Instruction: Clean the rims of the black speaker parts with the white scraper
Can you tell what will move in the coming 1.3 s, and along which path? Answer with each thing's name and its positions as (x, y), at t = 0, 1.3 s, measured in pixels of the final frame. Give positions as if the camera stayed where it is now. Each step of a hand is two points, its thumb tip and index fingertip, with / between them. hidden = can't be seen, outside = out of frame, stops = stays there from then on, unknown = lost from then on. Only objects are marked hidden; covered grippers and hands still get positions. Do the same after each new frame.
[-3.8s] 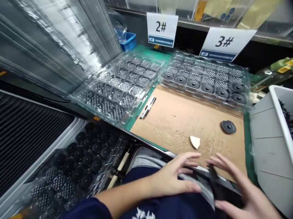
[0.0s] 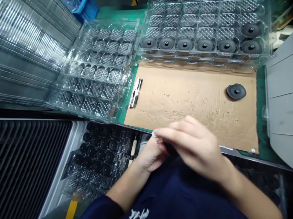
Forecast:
black round speaker part: (170, 148) (167, 134)
left hand: (172, 146)/(177, 134) (175, 143)/(167, 117)
right hand: (175, 136)/(161, 132) (173, 145)/(163, 143)

